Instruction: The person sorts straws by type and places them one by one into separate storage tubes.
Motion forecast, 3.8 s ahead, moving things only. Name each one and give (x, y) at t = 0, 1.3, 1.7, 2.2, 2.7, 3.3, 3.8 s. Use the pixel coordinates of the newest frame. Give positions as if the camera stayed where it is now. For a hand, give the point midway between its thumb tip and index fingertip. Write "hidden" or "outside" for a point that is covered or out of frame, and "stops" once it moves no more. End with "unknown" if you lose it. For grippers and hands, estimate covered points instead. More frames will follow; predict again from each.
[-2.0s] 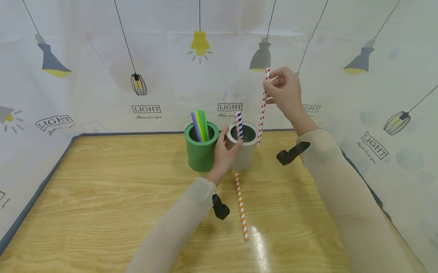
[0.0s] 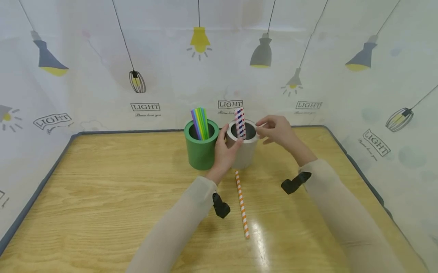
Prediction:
orange and white striped straw: (242, 205) (241, 204) (248, 204) (259, 195) (272, 159) (264, 101) hidden
right hand: (254, 130) (237, 178) (239, 179) (251, 169) (271, 135) (266, 82) unknown

